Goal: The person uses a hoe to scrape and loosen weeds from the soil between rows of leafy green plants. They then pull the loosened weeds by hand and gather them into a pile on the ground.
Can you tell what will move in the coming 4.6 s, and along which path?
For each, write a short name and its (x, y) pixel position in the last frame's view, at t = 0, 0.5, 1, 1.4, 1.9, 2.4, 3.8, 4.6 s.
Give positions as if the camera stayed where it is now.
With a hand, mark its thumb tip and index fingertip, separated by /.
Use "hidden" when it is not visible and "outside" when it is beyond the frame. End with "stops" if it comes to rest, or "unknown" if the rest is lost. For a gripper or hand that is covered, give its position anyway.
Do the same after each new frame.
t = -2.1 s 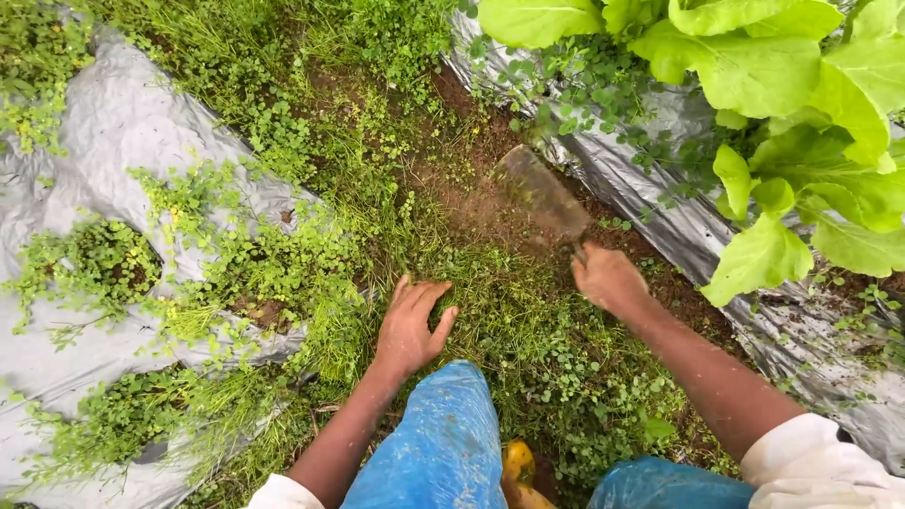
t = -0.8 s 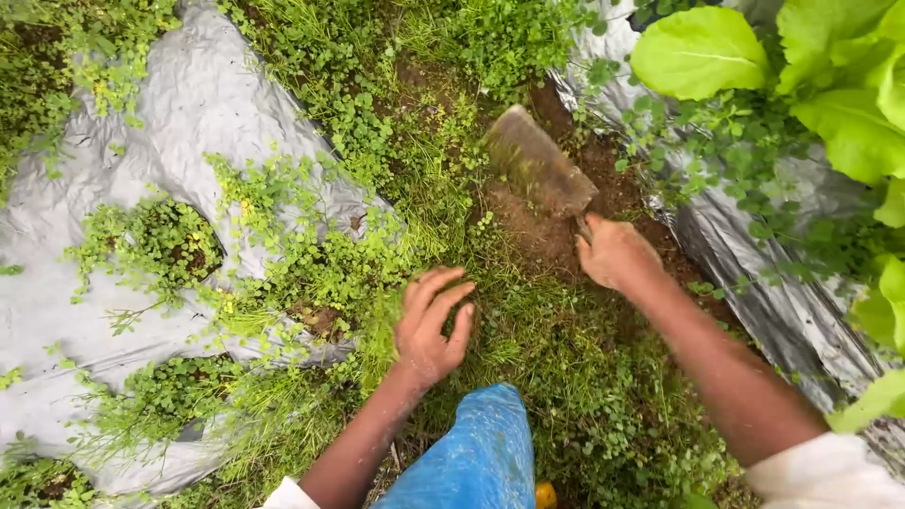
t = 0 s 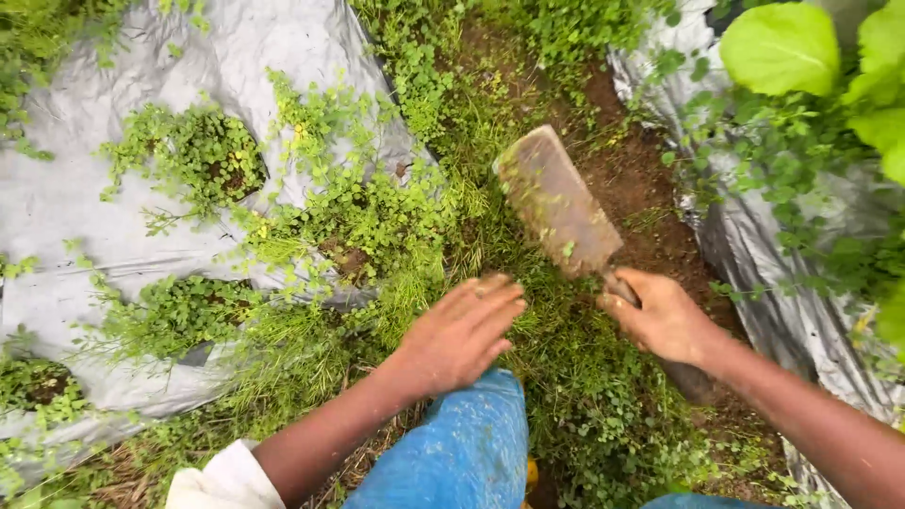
cleaver-shaped hand hoe: (570, 219) (598, 303) (606, 313) (619, 313) (624, 297) (622, 299) (602, 311) (596, 318)
left hand: (513, 348)/(526, 309) (561, 411)/(615, 351) (562, 396)/(601, 328) (566, 357)/(578, 279) (579, 315)/(575, 286) (634, 367)/(622, 361) (573, 298)/(568, 293) (503, 243)/(508, 238)
right hand: (609, 303)/(615, 318) (628, 398)/(647, 410) (642, 406)/(644, 415) (651, 408)/(655, 417) (642, 401)/(659, 416) (641, 408)/(664, 422) (632, 419)/(651, 430) (640, 419)/(655, 430)

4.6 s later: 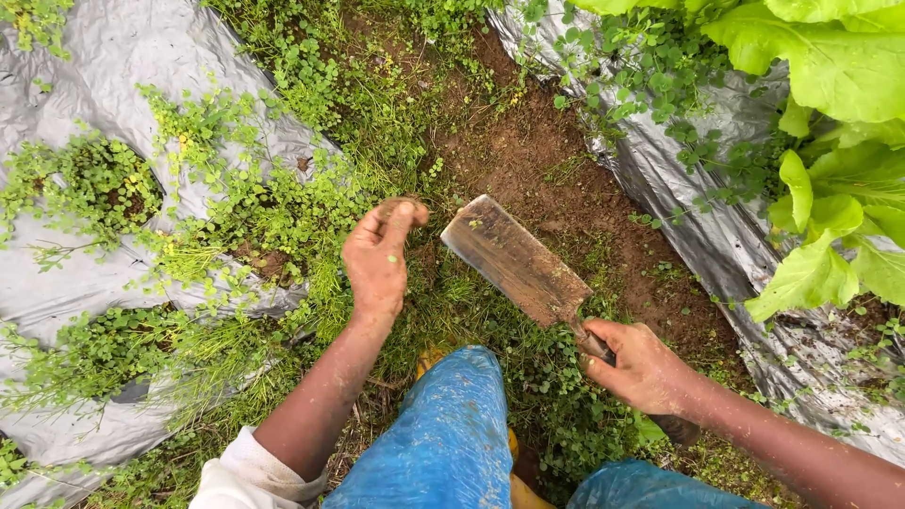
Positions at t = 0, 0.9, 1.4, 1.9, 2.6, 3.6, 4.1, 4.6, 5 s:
cleaver-shaped hand hoe: (529, 271) (483, 254) (563, 337) (656, 300) (602, 250) (536, 183) (518, 205) (526, 218) (519, 211)
left hand: (411, 212)/(417, 206) (458, 299)/(443, 304) (456, 301)/(442, 307) (444, 306)/(427, 283) (438, 300)/(425, 267) (423, 322)/(439, 320) (354, 372)/(374, 362) (311, 411)/(264, 408) (296, 477)/outside
right hand: (587, 360)/(602, 367) (516, 308)/(526, 314) (615, 379)/(611, 375) (681, 338)/(690, 317) (665, 336)/(670, 312) (577, 228)/(588, 227) (559, 237)/(570, 244) (571, 256)/(581, 258) (566, 233)/(580, 235)

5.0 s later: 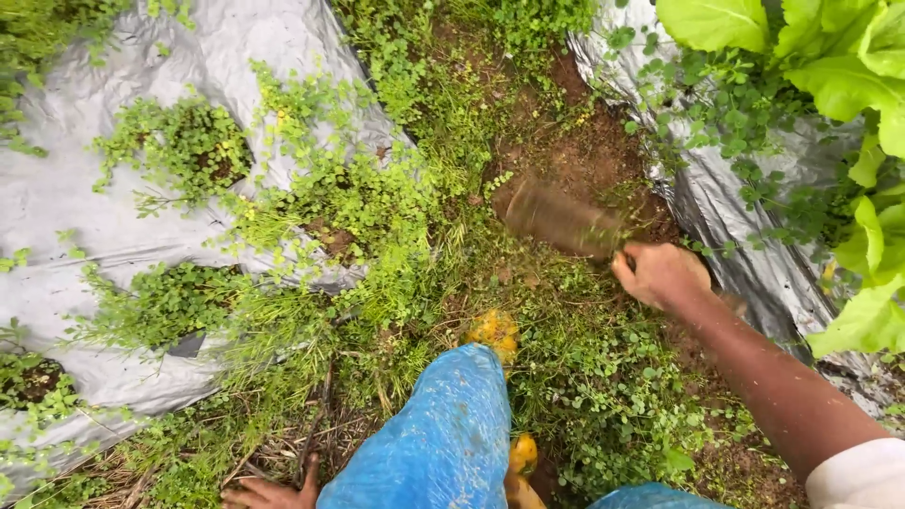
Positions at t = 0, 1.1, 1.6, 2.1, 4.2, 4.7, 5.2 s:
cleaver-shaped hand hoe: (573, 225) (532, 167) (557, 91) (532, 74) (518, 145) (530, 129) (537, 137)
right hand: (619, 251)/(630, 256) (550, 215)/(562, 221) (600, 139)/(613, 143) (581, 104)/(593, 104) (536, 192)/(544, 198) (555, 179)/(568, 188) (559, 186)/(564, 195)

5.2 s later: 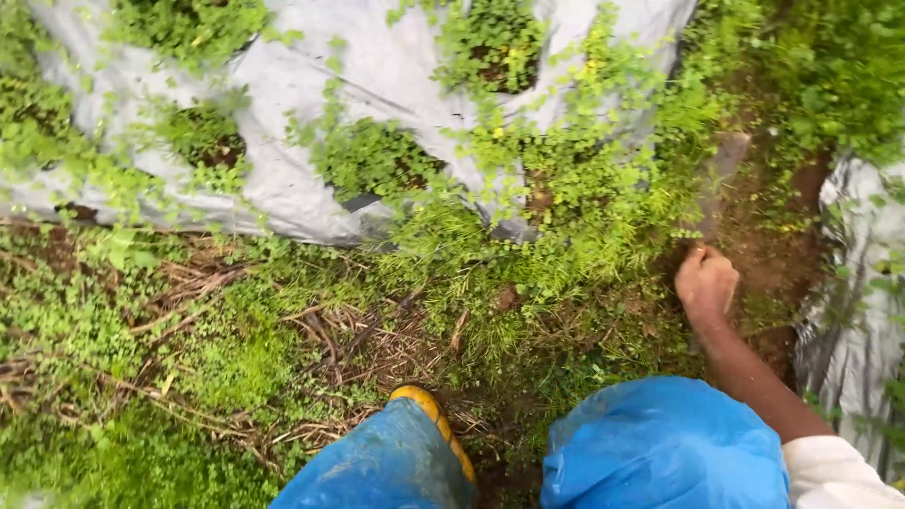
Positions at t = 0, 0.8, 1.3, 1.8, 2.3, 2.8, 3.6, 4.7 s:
cleaver-shaped hand hoe: (715, 198) (725, 313) (711, 357) stops
left hand: (349, 491)/(329, 463) (455, 275)/(460, 259) (429, 264)/(438, 255) (458, 259)/(437, 209) (417, 246)/(417, 242) (431, 283)/(420, 280) (453, 280)/(454, 279) (502, 312)/(484, 296)
right hand: (701, 250)/(695, 258) (720, 357)/(705, 368) (730, 335)/(751, 298) (570, 246)/(568, 226) (614, 213)/(606, 206) (608, 251)/(601, 234) (560, 272)/(573, 271) (562, 283)/(552, 274)

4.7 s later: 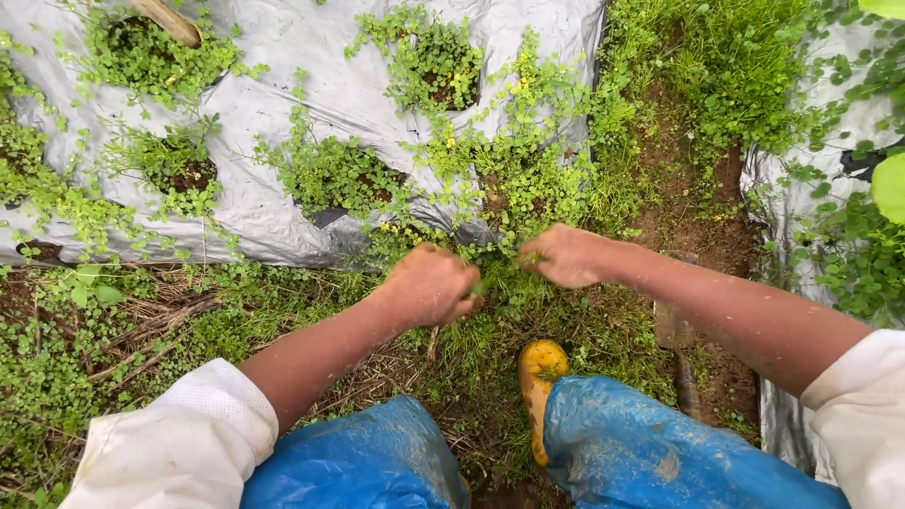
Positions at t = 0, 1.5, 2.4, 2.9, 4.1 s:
bunch of green weeds: hidden hidden (506, 251) (511, 209) (517, 192)
left hand: (474, 298)/(457, 288) (416, 264)/(414, 268) (449, 268)/(478, 249) (456, 283)/(456, 284) (417, 259)/(414, 241)
right hand: (529, 266)/(520, 263) (544, 278)/(559, 279) (535, 265)/(515, 250) (545, 235)/(521, 186) (556, 199)/(561, 183)

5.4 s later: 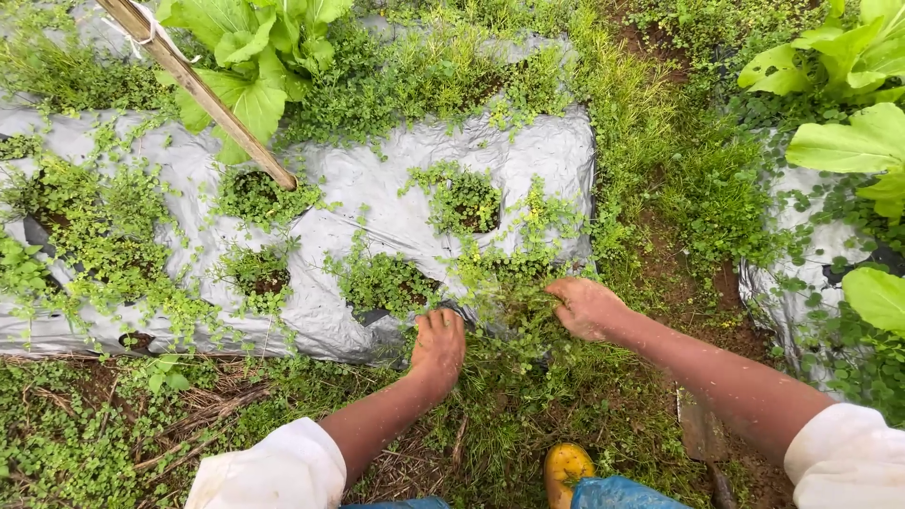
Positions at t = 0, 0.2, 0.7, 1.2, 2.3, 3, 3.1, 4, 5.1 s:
bunch of green weeds: (526, 303) (523, 302) (524, 301) (517, 325) (512, 317) (515, 312) (513, 312) (511, 324) (517, 370)
left hand: (445, 355)/(443, 323) (447, 355)/(438, 336) (433, 357)/(442, 333) (474, 382)/(488, 376) (463, 350)/(477, 352) (480, 353)/(489, 332) (471, 341)/(479, 326) (462, 364)/(461, 363) (497, 393)/(510, 355)
right hand: (562, 304)/(549, 293) (540, 306)/(549, 279) (547, 305)/(549, 288) (549, 315)/(535, 308) (535, 323)/(533, 296) (549, 323)/(542, 303) (561, 323)/(544, 306) (542, 310)/(532, 278) (542, 397)/(549, 388)

